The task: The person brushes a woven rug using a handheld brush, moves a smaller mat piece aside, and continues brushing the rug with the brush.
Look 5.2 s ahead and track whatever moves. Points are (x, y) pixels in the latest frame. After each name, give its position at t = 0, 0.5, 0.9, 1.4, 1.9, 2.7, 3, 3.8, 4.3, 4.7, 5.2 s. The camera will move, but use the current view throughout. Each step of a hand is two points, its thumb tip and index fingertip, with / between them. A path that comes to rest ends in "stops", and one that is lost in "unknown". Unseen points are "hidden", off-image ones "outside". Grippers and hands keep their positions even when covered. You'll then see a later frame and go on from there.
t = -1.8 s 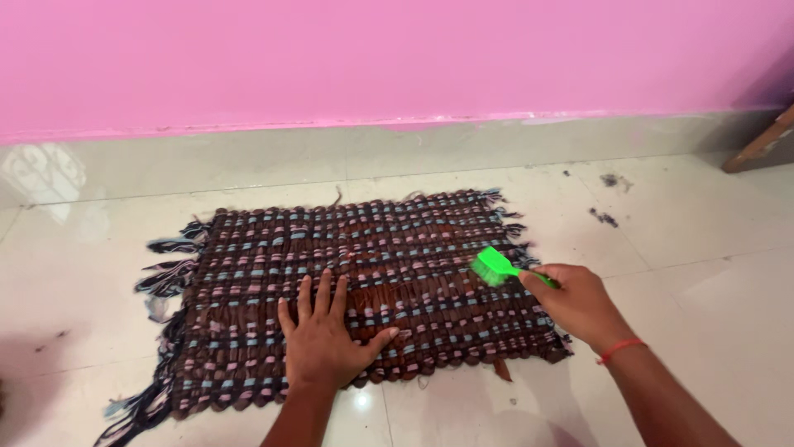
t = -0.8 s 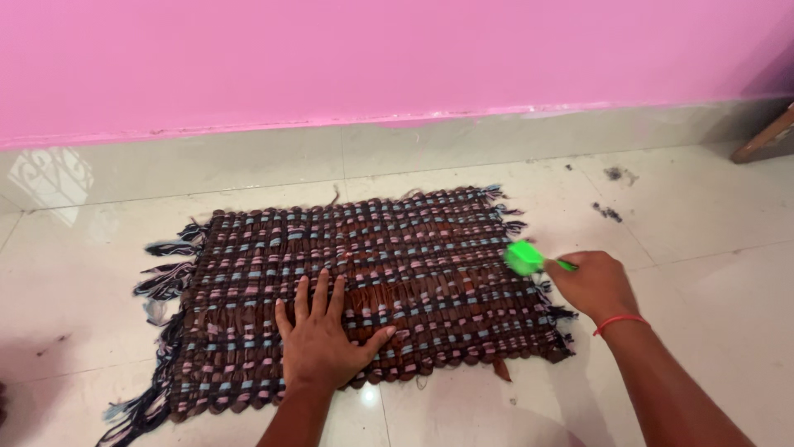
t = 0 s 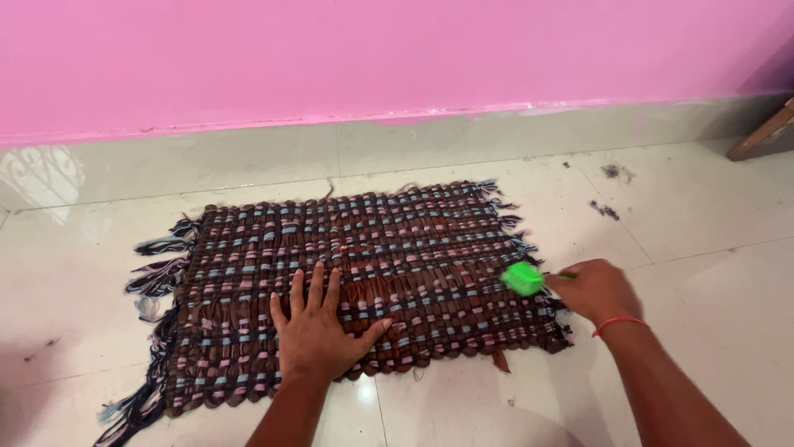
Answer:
green hand brush: (531, 278) (535, 278) (499, 296) (492, 292) (499, 289) (551, 314) (521, 319) (470, 296) (446, 338) (437, 299) (440, 306)
right hand: (545, 279)/(558, 282) (552, 281)/(563, 285) (518, 300)/(525, 301) (518, 296)/(522, 301) (523, 289)/(526, 297) (562, 312)/(580, 314) (551, 312)/(564, 316) (498, 303)/(490, 295) (455, 324)/(450, 329) (455, 306)/(452, 300) (466, 320)/(454, 316)

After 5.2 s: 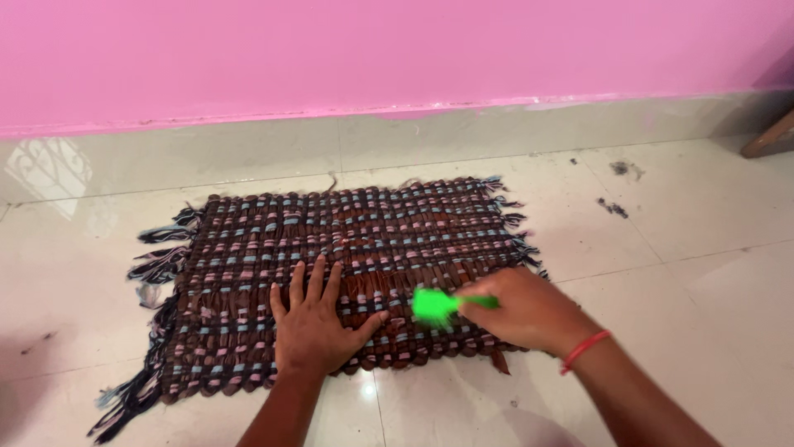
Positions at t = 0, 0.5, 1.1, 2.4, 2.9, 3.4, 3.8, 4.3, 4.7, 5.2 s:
green hand brush: (443, 304) (410, 289) (421, 302) (453, 289) (469, 317) (448, 283) (423, 293) (423, 331) (469, 306) (483, 279)
left hand: (380, 320)/(331, 268) (366, 307)/(334, 265) (365, 306)/(334, 266) (364, 306)/(332, 266) (365, 305)/(333, 263) (370, 316)/(333, 265) (385, 342)/(355, 282) stops
right hand: (470, 319)/(457, 315) (435, 313)/(419, 308) (447, 302)/(435, 297) (471, 297)/(460, 289) (484, 314)/(474, 311) (462, 293)/(461, 282) (448, 297)/(440, 286) (440, 327)/(435, 328) (482, 302)/(471, 297) (505, 293)/(495, 284)

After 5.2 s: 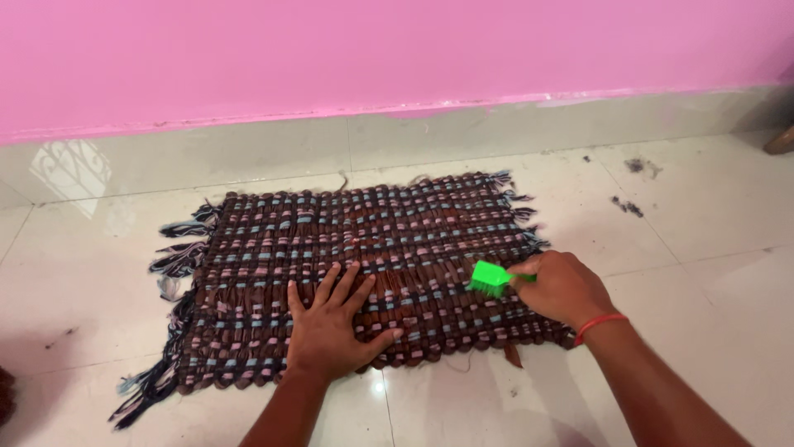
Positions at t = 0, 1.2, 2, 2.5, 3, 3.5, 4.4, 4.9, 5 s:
green hand brush: (498, 277) (499, 244) (427, 174) (400, 190) (397, 186) (360, 226) (250, 177) (310, 190) (323, 232)
left hand: (401, 337)/(369, 278) (429, 318)/(398, 259) (429, 317)/(397, 263) (427, 319)/(398, 265) (428, 322)/(401, 266) (335, 284)/(297, 234) (319, 278)/(268, 232) (315, 276)/(266, 231) (303, 265)/(268, 231)
right hand: (520, 291)/(510, 281) (509, 267)/(520, 282) (439, 178)/(456, 201) (411, 191)/(430, 208) (411, 188)/(430, 209) (375, 233)/(396, 250) (261, 188)/(285, 201) (320, 209)/(338, 199) (323, 237)/(334, 217)

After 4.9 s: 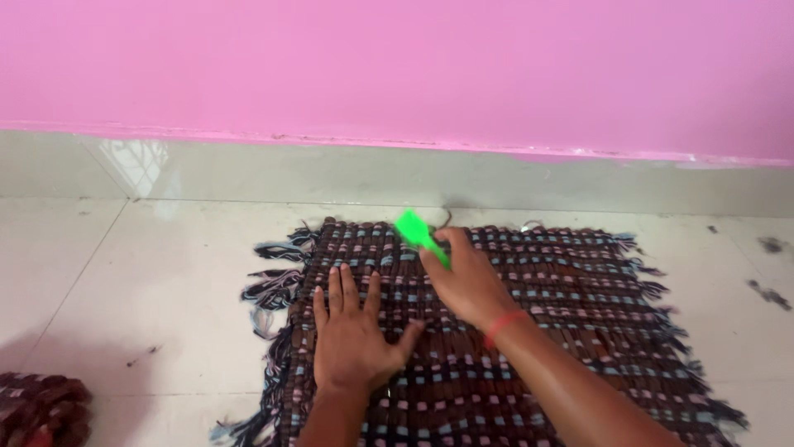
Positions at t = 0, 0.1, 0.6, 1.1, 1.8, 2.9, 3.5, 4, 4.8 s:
green hand brush: (419, 235) (436, 284) (430, 337) (416, 374) (345, 412) (394, 402) (428, 354) (416, 383) (368, 405)
left hand: (421, 330)/(369, 272) (408, 315)/(369, 271) (389, 349)/(363, 289) (368, 355)/(359, 298) (351, 332)/(358, 298) (352, 334)/(358, 294) (348, 329)/(354, 290) (349, 330)/(352, 288) (347, 326)/(347, 284)
right hand: (431, 256)/(444, 246) (440, 292)/(446, 268) (439, 360)/(436, 337) (434, 418)/(425, 382) outside/(354, 429) (419, 429)/(405, 405) (453, 384)/(441, 363) (433, 425)/(428, 399) (386, 443)/(372, 416)

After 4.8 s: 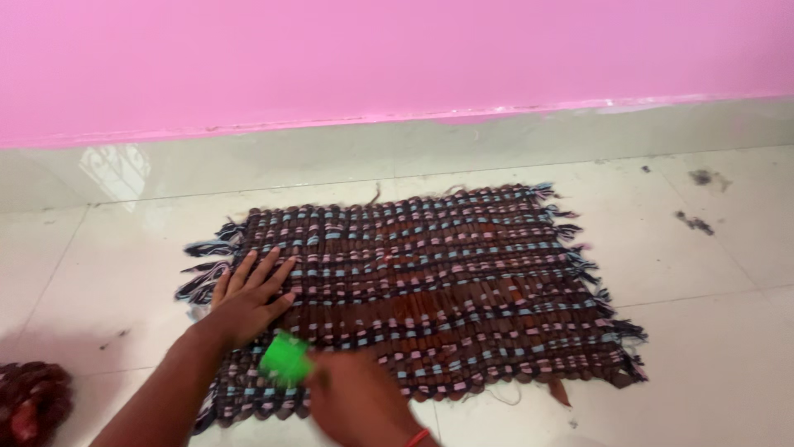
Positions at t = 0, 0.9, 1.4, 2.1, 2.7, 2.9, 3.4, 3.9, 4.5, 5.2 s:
green hand brush: (292, 361) (281, 341) (316, 331) (348, 392) (403, 316) (390, 322) (366, 348) (431, 292) (452, 288) (386, 326)
left hand: (292, 298)/(290, 260) (289, 282)/(291, 261) (296, 305)/(288, 264) (301, 353)/(289, 308) (299, 356)/(290, 313) (299, 358)/(292, 317) (298, 351)/(294, 314) (300, 353)/(287, 313) (335, 376)/(288, 303) (311, 380)/(291, 301)
right hand: (308, 391)/(299, 371) (294, 381)/(284, 358) (329, 357)/(319, 338) (373, 406)/(364, 387) (420, 335)/(422, 323) (406, 342)/(403, 323) (392, 363)/(380, 347) (448, 307)/(447, 296) (459, 307)/(464, 296) (401, 354)/(399, 343)

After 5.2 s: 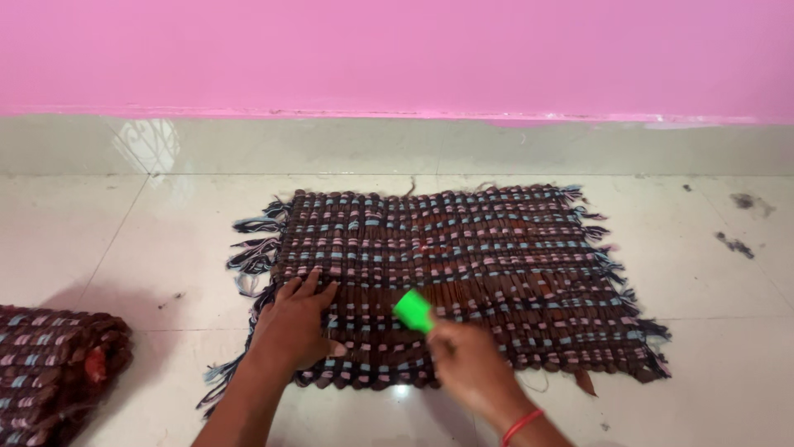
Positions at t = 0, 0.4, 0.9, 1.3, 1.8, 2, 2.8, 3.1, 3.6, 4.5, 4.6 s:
green hand brush: (418, 314) (442, 297) (421, 290) (410, 314) (439, 316) (450, 334) (451, 307) (490, 318) (492, 280) (563, 292) (530, 287)
left hand: (345, 358)/(330, 281) (345, 362)/(330, 289) (344, 355)/(331, 282) (344, 359)/(334, 291) (351, 356)/(336, 290) (349, 359)/(334, 292) (366, 364)/(344, 292) (366, 366)/(341, 295) stops
right hand: (432, 341)/(428, 332) (451, 322)/(451, 292) (437, 328)/(430, 323) (434, 343)/(428, 330) (458, 328)/(447, 306) (474, 349)/(454, 343) (473, 323)/(465, 307) (519, 339)/(500, 332) (508, 289)/(505, 273) (591, 312)/(582, 304) (552, 300)/(546, 289)

